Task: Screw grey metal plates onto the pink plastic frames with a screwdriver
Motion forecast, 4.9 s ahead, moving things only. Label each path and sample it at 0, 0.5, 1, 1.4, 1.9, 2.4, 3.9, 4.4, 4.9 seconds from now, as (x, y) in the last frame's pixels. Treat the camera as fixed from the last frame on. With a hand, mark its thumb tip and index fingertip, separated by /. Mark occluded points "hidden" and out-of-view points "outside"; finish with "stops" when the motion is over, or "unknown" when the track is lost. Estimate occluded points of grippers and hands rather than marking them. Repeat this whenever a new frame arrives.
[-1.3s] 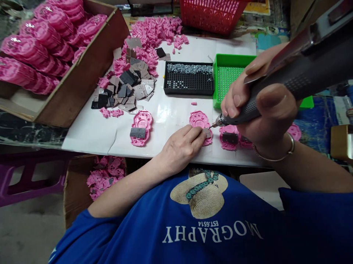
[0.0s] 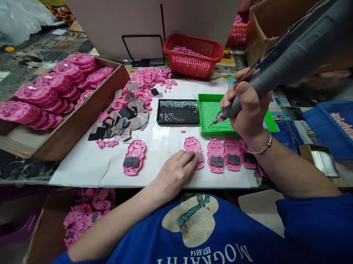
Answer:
grey electric screwdriver: (281, 66) (265, 76) (270, 76) (258, 146) (250, 145) (265, 130) (261, 80) (238, 135) (239, 147)
left hand: (195, 165)/(200, 160) (194, 164)/(200, 159) (195, 163)/(199, 159) (195, 162)/(197, 158) (194, 162)/(196, 155) (192, 162)/(196, 153) (191, 165)/(197, 162) (191, 164)/(193, 142) (191, 164)/(192, 141)
right hand: (235, 84)/(237, 78) (224, 91)/(230, 87) (239, 82)/(243, 75) (228, 151)/(227, 132) (220, 157)/(220, 136) (234, 139)/(231, 121) (226, 94)/(229, 88) (253, 128)/(230, 114) (211, 157)/(211, 140)

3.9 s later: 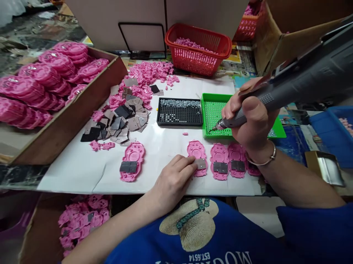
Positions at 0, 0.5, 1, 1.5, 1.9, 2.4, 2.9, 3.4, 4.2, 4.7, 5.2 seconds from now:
grey electric screwdriver: (290, 87) (268, 162) (268, 176) (260, 171) hidden hidden hidden (265, 183) (260, 174) (319, 76) (281, 87)
pink plastic frame with light grey plate: (197, 158) (198, 162) (197, 163) (196, 164) (195, 164) (196, 167) (197, 165) (197, 163) (199, 162) (200, 161) (200, 157)
left hand: (193, 172)/(200, 169) (193, 170)/(196, 148) (193, 171)/(196, 147) (194, 171)/(198, 148) (200, 177)/(200, 162) (200, 180)/(199, 179) (198, 176)/(201, 154) (196, 172)/(200, 150) (195, 170)/(199, 149) (195, 169)/(204, 149) (195, 169)/(204, 149)

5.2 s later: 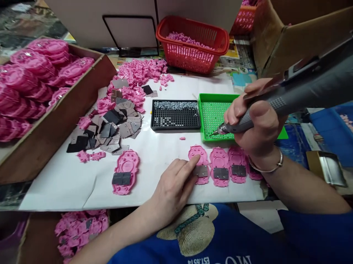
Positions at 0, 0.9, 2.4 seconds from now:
grey electric screwdriver: (295, 92) hidden (265, 199)
pink plastic frame with light grey plate: (199, 164) (199, 168) (197, 171)
left hand: (194, 177)/(203, 156) (195, 176)/(196, 150) (201, 177)/(192, 146)

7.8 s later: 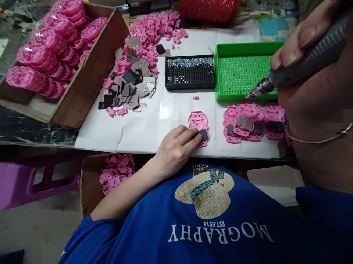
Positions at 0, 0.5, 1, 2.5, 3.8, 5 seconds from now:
grey electric screwdriver: hidden hidden outside hidden (277, 81) hidden
pink plastic frame with dark grey plate: (199, 129) (199, 129) (198, 130) (198, 129) (198, 130) (205, 125)
left hand: (197, 142)/(204, 138) (198, 143)/(204, 139) (194, 141)/(203, 137) (200, 141)/(202, 140) (200, 143)/(202, 140) (209, 138)/(211, 136)

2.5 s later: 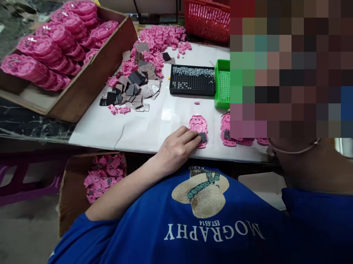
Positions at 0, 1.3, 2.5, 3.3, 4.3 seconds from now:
grey electric screwdriver: (303, 73) (270, 92) outside outside (287, 101)
left hand: (199, 142)/(201, 142) (200, 144)/(201, 142) (208, 140)/(210, 138) (206, 141)/(210, 137) (201, 138)/(209, 127)

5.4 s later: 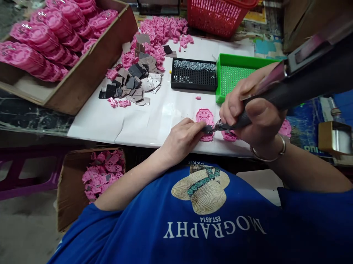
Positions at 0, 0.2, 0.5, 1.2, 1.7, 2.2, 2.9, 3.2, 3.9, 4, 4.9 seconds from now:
grey electric screwdriver: (292, 84) hidden outside outside (339, 44) (298, 79) hidden outside outside outside (299, 58)
left hand: (204, 132)/(208, 125) (204, 132)/(208, 124) (208, 131)/(213, 124) (207, 131)/(213, 122) (204, 134)/(210, 108) (204, 134)/(212, 107) (204, 133)/(211, 108) (207, 132)/(215, 108) (207, 132)/(213, 104) (207, 132)/(213, 102) (207, 132)/(205, 93)
right hand: (244, 104)/(247, 97) (321, 47)/(304, 44) outside (289, 25)/(298, 22) (331, 26)/(319, 34) (241, 101)/(242, 85) outside (303, 13)/(311, 14) (310, 9)/(314, 11) outside (232, 88)/(233, 76)

